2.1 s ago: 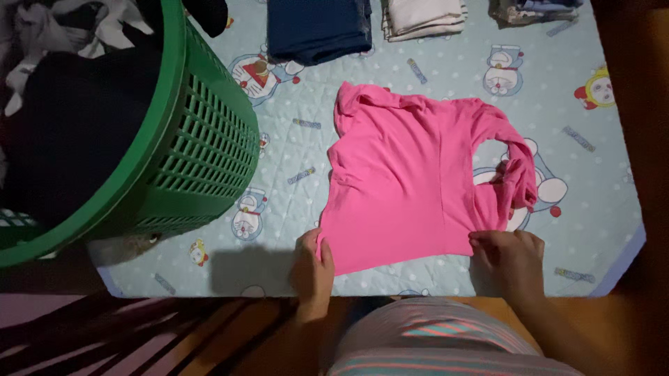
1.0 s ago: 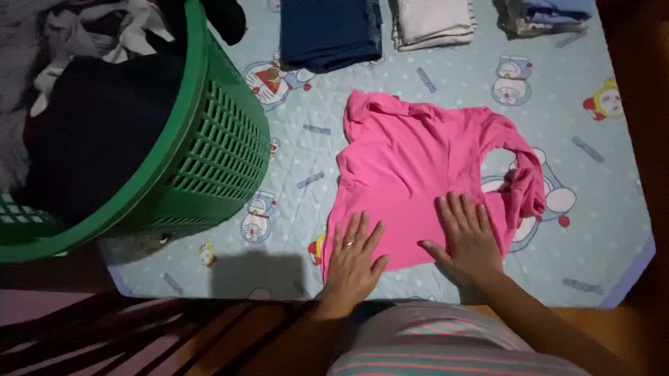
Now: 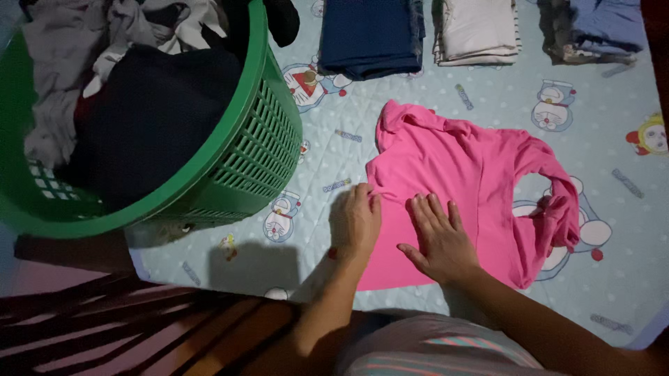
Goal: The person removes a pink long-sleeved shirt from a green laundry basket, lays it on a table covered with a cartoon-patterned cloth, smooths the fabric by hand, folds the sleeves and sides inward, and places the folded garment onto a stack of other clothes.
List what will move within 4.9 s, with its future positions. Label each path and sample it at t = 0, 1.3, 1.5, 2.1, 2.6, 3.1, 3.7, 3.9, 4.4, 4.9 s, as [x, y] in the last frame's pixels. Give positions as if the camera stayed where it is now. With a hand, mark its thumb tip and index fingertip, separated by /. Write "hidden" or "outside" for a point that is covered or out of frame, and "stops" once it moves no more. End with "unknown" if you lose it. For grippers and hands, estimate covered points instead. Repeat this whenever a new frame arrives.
left hand: [377, 197]/[370, 192] [380, 179]/[364, 164] [366, 177]/[355, 166] [381, 219]/[373, 214] [356, 206]/[347, 202] [366, 247]/[350, 248] [346, 243]/[337, 243] [340, 238]/[341, 233] [387, 189]/[376, 181] [385, 174]/[382, 165]

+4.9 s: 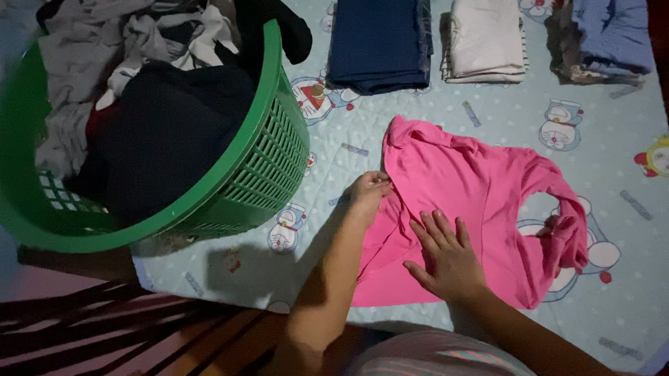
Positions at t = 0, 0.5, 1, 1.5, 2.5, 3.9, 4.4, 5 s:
left hand: [389, 186]/[387, 178] [391, 187]/[398, 162] [381, 178]/[374, 166] [421, 243]/[411, 231] [361, 211]/[355, 211] [377, 274]/[382, 256] [404, 267]/[388, 229] [385, 191]/[378, 189]
right hand: [407, 264]/[415, 220] [405, 263]/[414, 220] [403, 263]/[427, 212] [407, 265]/[426, 214] [405, 267]/[421, 217] [399, 284]/[400, 234] [401, 278]/[408, 229] [394, 255]/[405, 208]

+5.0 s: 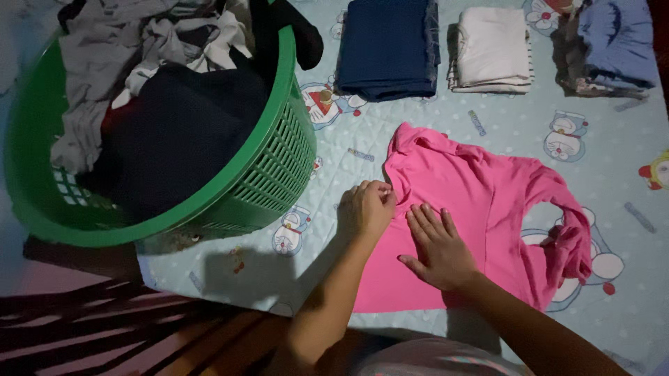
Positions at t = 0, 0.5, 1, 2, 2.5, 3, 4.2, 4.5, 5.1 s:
pink halter top: [467, 223] [466, 221] [467, 219] [461, 223] [459, 224] [449, 224] stops
left hand: [392, 194]/[385, 193] [382, 161]/[375, 164] [381, 160]/[373, 154] [417, 244]/[407, 211] [464, 260]/[454, 222] [504, 270]/[496, 224] [519, 281]/[507, 226] [521, 280]/[508, 225] [501, 228]/[508, 192]
right hand: [399, 258]/[411, 212] [398, 255]/[407, 209] [399, 252]/[398, 213] [447, 247]/[457, 211] [498, 265]/[504, 239] [556, 270]/[576, 252] outside/[668, 225] [645, 223]/[644, 227] [614, 229]/[632, 238]

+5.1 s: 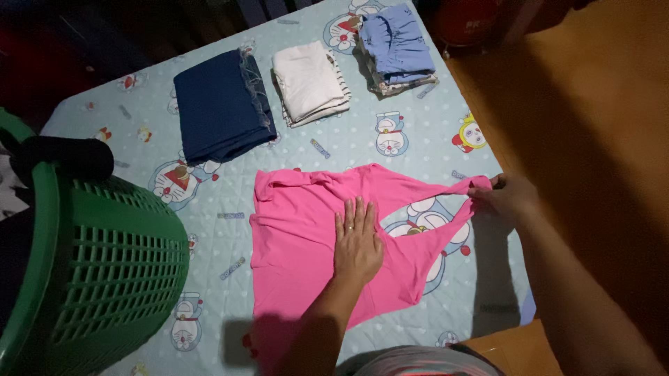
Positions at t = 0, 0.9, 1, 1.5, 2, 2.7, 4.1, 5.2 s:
left hand: [376, 235]/[369, 202] [378, 236]/[370, 202] [377, 237]/[370, 202] [379, 248]/[358, 214] [435, 313]/[423, 274] [347, 268]/[344, 241] [247, 192]/[244, 190] [262, 153]/[262, 149]
right hand: [471, 194]/[487, 196] [512, 183]/[518, 172] [508, 183]/[515, 172] [482, 199]/[496, 174] [424, 238]/[419, 215] [350, 261]/[338, 229] [355, 188]/[360, 178] [384, 164]/[385, 174]

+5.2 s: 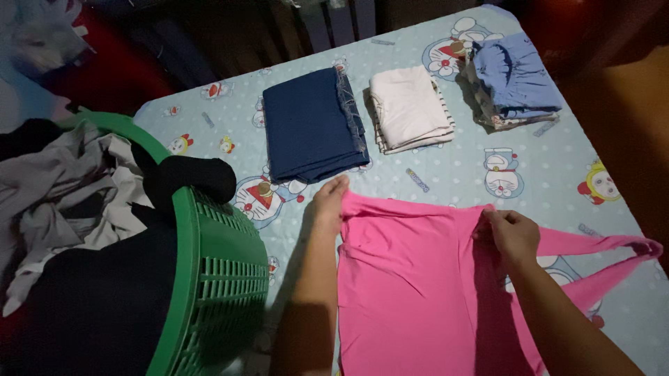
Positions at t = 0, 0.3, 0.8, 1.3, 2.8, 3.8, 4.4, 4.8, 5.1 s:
left hand: [347, 181]/[344, 175] [344, 173]/[339, 165] [338, 197]/[333, 189] [347, 209]/[341, 209] [330, 188]/[325, 186] [353, 266]/[340, 256] [333, 250]/[325, 249] [324, 251]/[317, 246] [331, 271]/[324, 275]
right hand: [489, 212]/[487, 223] [493, 211]/[492, 219] [455, 232]/[452, 223] [418, 250]/[425, 211] [412, 249]/[434, 207] [401, 284]/[408, 244] [400, 286]/[407, 246] [402, 287]/[409, 248] [406, 299]/[410, 261]

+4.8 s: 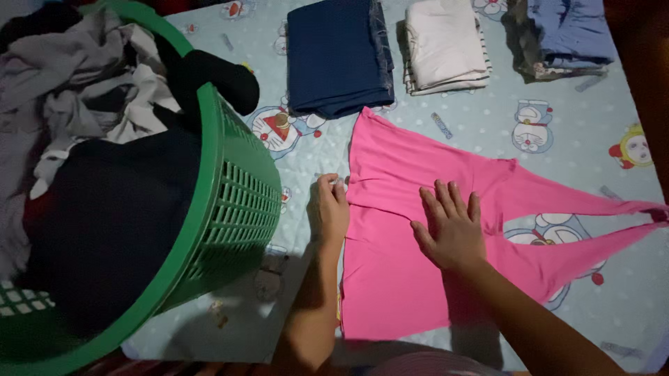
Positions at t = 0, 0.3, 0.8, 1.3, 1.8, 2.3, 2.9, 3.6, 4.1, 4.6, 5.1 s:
pink halter top: [455, 228] [453, 228] [451, 226] [447, 229] [447, 229] [447, 229] [447, 229] [450, 220] [449, 213] stops
left hand: [341, 183]/[334, 179] [345, 204]/[339, 208] [343, 216]/[337, 218] [419, 291]/[422, 268] [444, 331]/[455, 311] [422, 329]/[431, 305] [339, 332]/[357, 303] [338, 244]/[340, 246] [346, 210]/[341, 208] [360, 222]/[355, 210] [426, 255]/[415, 219]
right hand: [414, 223]/[426, 187] [417, 235]/[425, 199] [430, 262]/[435, 227] [437, 290]/[435, 252] [444, 333]/[441, 274] [467, 321]/[447, 274] [487, 327]/[458, 291] [500, 263]/[498, 255] [489, 246]/[506, 247] [490, 251]/[498, 222] [429, 252]/[439, 210]

